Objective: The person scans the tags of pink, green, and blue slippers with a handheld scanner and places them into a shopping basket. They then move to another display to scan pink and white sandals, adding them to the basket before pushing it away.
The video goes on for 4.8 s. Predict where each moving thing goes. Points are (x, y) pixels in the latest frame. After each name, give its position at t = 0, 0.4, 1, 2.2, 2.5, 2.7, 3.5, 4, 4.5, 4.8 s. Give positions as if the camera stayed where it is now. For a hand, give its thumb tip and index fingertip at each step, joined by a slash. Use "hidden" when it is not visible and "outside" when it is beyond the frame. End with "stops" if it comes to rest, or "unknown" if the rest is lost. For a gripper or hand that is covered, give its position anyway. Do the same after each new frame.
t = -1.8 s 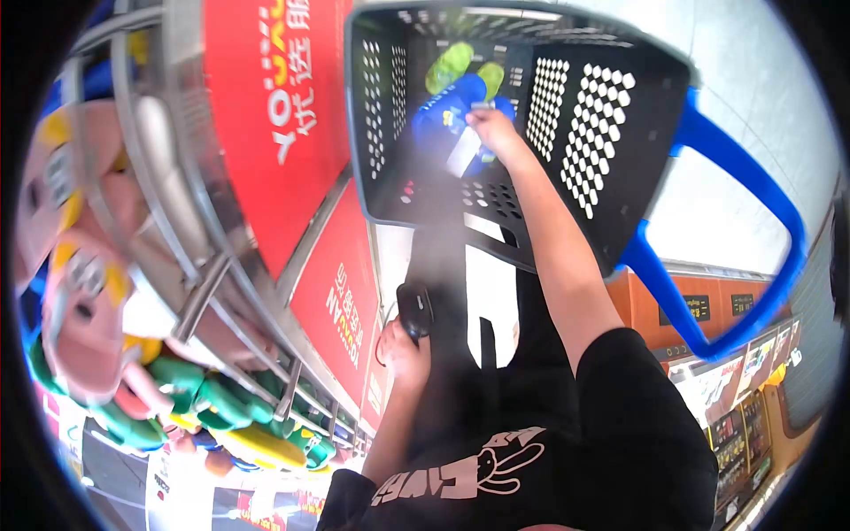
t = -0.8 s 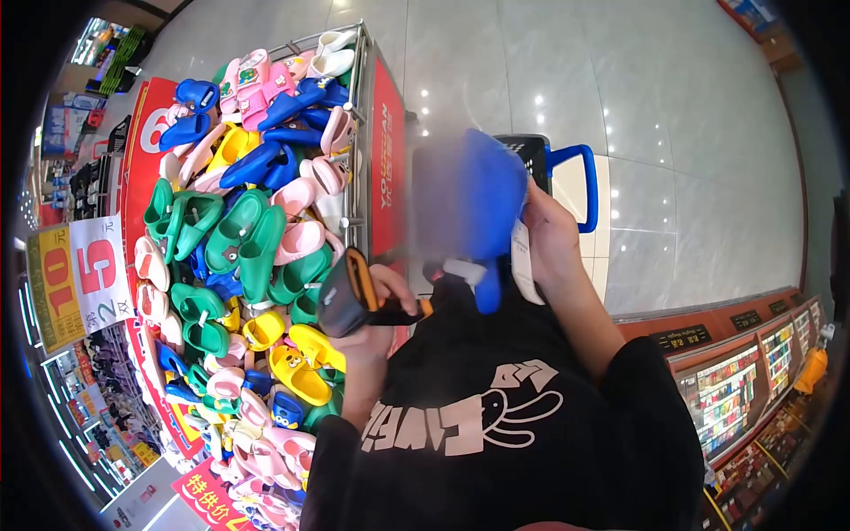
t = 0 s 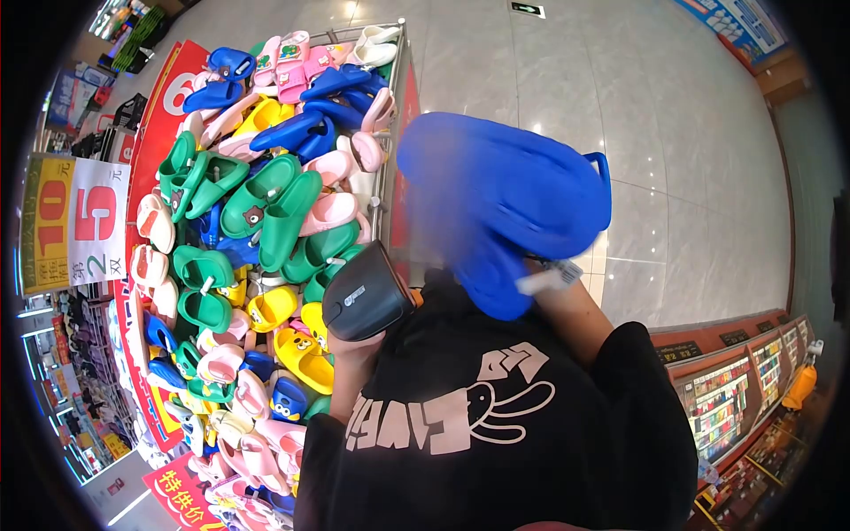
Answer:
pair of blue slippers: (502, 202) (438, 204) (415, 238) (466, 234) (460, 236) (417, 262) (275, 315) (285, 313) stops
black shopping basket with blue handle: (598, 170) (598, 170) (598, 170) (598, 170) (598, 170) (598, 170) (598, 170) (483, 208) (515, 191) (531, 185)
black handheld barcode scanner: (364, 292) (369, 317) (366, 307) (397, 311) (379, 317) (374, 339) (362, 397) (427, 323) (539, 285) (577, 266)
left hand: (380, 332)/(375, 269) (377, 345)/(388, 268) (372, 348)/(373, 289) (386, 348)/(378, 322) (373, 354)/(366, 329) (369, 374)/(359, 349) (367, 428)/(359, 398) (419, 361)/(414, 322) (530, 321)/(527, 287) (575, 296)/(566, 272)
right hand: (516, 162)/(482, 158) (486, 200)/(459, 186) (429, 248)/(421, 244) (460, 249)/(464, 244) (454, 239)/(460, 234) (415, 245)/(413, 248) (303, 318)/(301, 318) (553, 164)/(561, 154) (591, 188)/(594, 204) (583, 222)/(580, 236)

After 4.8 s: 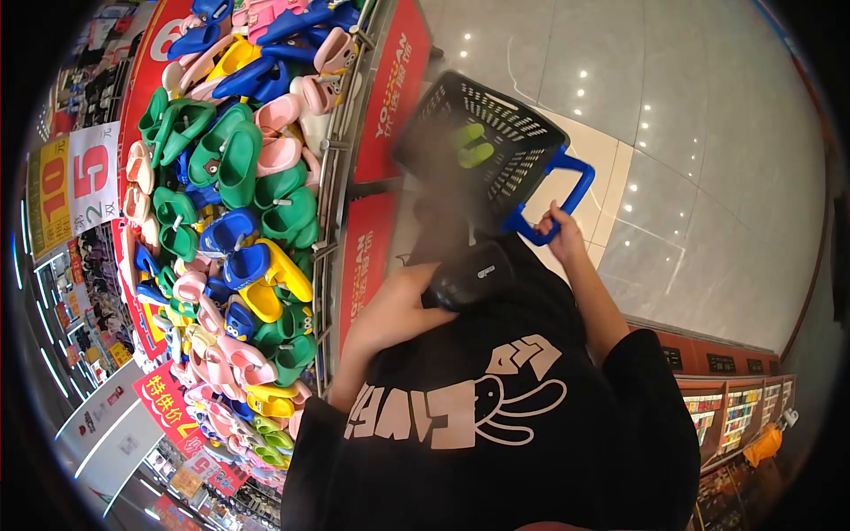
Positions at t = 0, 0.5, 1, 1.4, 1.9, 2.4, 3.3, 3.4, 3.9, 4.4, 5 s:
pair of lime green slippers: (471, 145) (471, 145) (471, 145) (471, 145) (471, 145) (471, 145) (466, 84) (468, 79) outside outside outside
black shopping basket with blue handle: (485, 149) (504, 126) (491, 48) (491, 18) outside outside stops
black handheld barcode scanner: (473, 275) (520, 232) (469, 67) (436, 27) (466, 65) (479, 70) (450, 73) (454, 74) (467, 67) outside outside
left hand: (453, 311)/(457, 277) (493, 263)/(500, 230) (442, 91)/(452, 68) (418, 42)/(419, 33) (464, 72)/(449, 76) (485, 75)/(472, 69) (456, 76)/(442, 69) (460, 78)/(447, 70) (469, 73)/(458, 73) outside outside
right hand: (556, 200)/(547, 216) (553, 184)/(550, 190) (567, 71)/(565, 75) (581, 23)/(583, 25) outside outside (461, 66)/(466, 67) (462, 55)/(468, 57) outside outside outside

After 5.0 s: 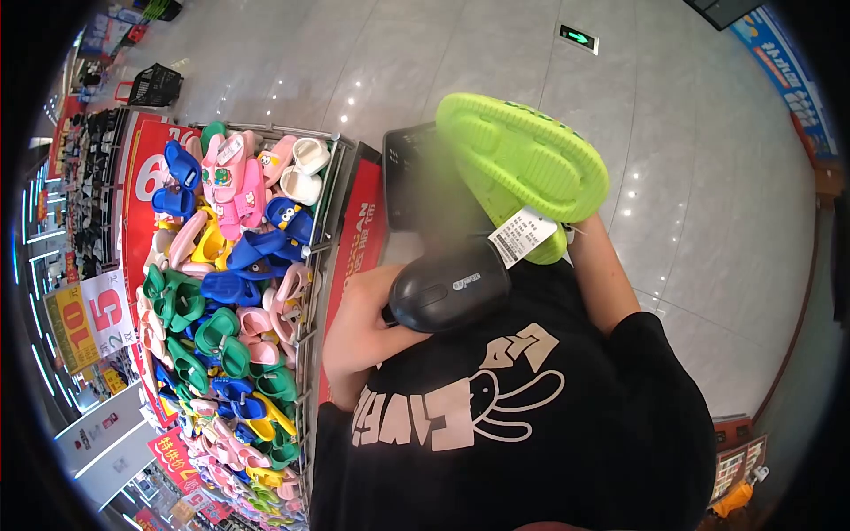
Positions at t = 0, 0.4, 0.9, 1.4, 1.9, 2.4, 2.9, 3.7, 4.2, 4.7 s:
pair of lime green slippers: (522, 170) (548, 173) (566, 183) (493, 184) (271, 190) (202, 201) stops
black shopping basket with blue handle: (418, 175) (418, 175) (418, 175) (418, 175) (418, 175) (418, 175) (422, 183) (458, 180) (471, 179) (466, 161)
black handheld barcode scanner: (449, 288) (468, 293) (496, 304) (434, 305) (269, 314) (228, 327) (241, 306) (333, 297) (411, 298) (440, 263)
left hand: (428, 332)/(435, 279) (457, 335)/(456, 295) (484, 341)/(480, 305) (430, 340)/(421, 318) (274, 342)/(271, 320) (232, 350)/(231, 331) (241, 331)/(242, 312) (329, 329)/(329, 304) (404, 331)/(402, 302) (430, 288)/(427, 267)
right hand: (565, 140)/(538, 133) (588, 143)/(563, 136) (593, 151)/(566, 143) (505, 178)/(498, 179) (255, 190)/(256, 188) (199, 203)/(202, 200) (410, 166)/(415, 162) (527, 216)/(532, 217) (479, 267)/(483, 262) (503, 240)/(500, 239)

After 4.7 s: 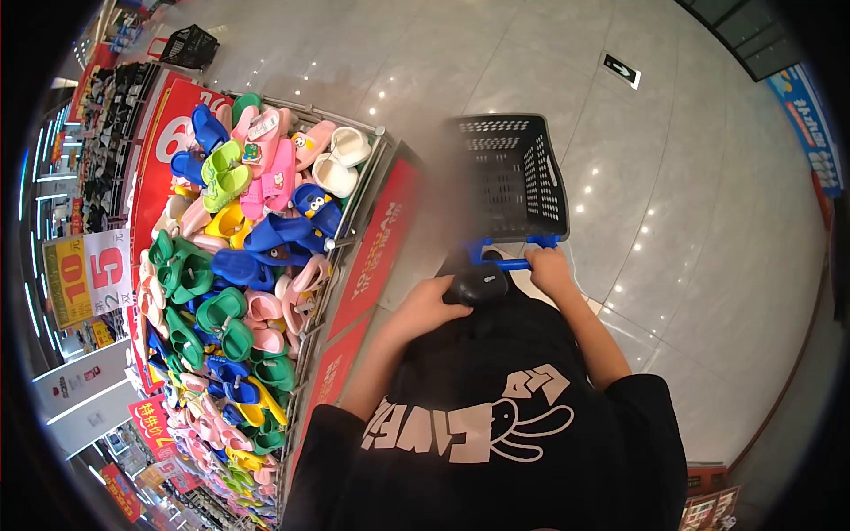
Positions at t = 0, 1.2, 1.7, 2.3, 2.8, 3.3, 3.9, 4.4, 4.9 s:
black shopping basket with blue handle: (505, 179) (463, 42) (422, 14) (370, 3) outside (288, 8) (252, 24) (216, 46) (196, 71)
black handheld barcode scanner: (479, 284) (474, 60) (452, 1) outside outside outside outside (215, 13) (194, 35)
left hand: (466, 308)/(465, 286) (472, 77)/(465, 54) (456, 11)/outside outside outside outside (245, 0)/(241, 1) (218, 13)/(214, 20) (195, 37)/(193, 40)
right hand: (533, 266)/(531, 264) (507, 55)/(500, 57) outside outside outside outside outside (222, 11)/(223, 14) (195, 34)/(197, 34)

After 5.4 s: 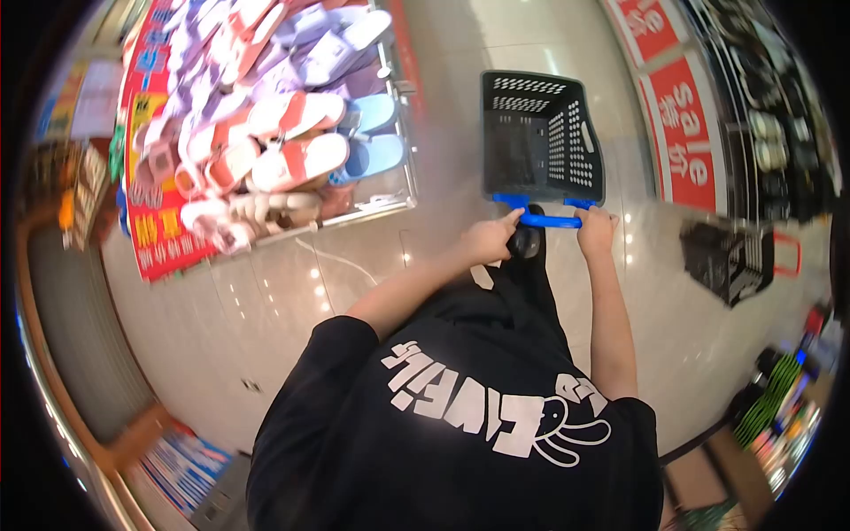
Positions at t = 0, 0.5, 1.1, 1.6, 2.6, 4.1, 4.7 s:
black shopping basket with blue handle: (541, 138) (510, 65) (495, 50) (485, 66) (491, 5) outside outside
black handheld barcode scanner: (523, 242) (522, 225) (492, 155) (450, 154) (490, 72) (300, 81) (319, 113)
left hand: (506, 255)/(511, 237) (525, 249)/(514, 237) (498, 180)/(486, 172) (457, 169)/(445, 165) (510, 79)/(502, 81) (313, 75)/(315, 77) (334, 102)/(333, 108)
right hand: (584, 221)/(577, 218) (585, 100)/(573, 96) (542, 108)/(539, 108) (580, 125)/(574, 126) (568, 55)/(566, 54) (476, 14)/(481, 13) (321, 91)/(334, 80)

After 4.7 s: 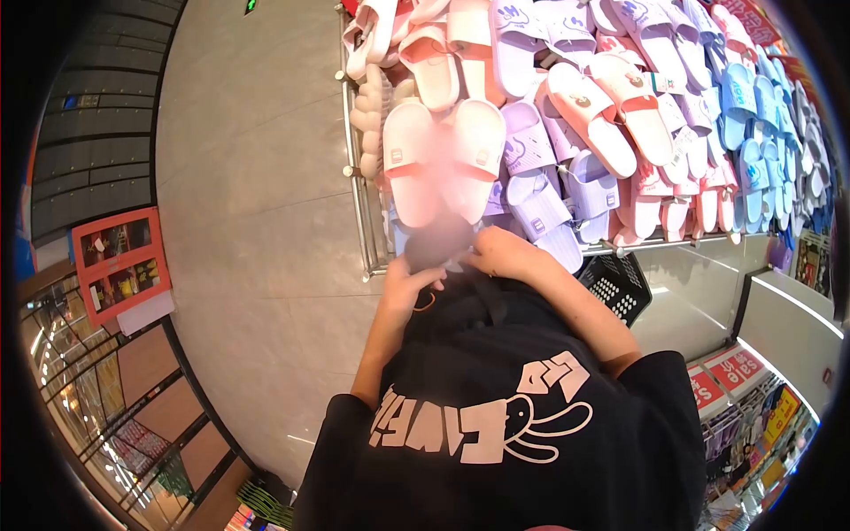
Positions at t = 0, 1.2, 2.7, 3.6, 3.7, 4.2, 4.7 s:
black handheld barcode scanner: (438, 243) (491, 217) (510, 372) (490, 368) (494, 366) (532, 376) (517, 388)
pair of pink slide sandals: (611, 113) (610, 108) (639, 298) (616, 302) (613, 301) (614, 290) (604, 292)
left hand: (440, 271)/(439, 260) (489, 247)/(488, 233) (472, 408)/(522, 332) (466, 393)/(492, 341) (482, 390)/(517, 333) (500, 382)/(538, 353) (474, 378)/(524, 366)
right hand: (459, 256)/(476, 259) (612, 109)/(615, 112) (637, 256)/(608, 233) (634, 300)/(604, 274) (631, 308)/(601, 282) (625, 310)/(594, 284) (625, 309)/(592, 285)

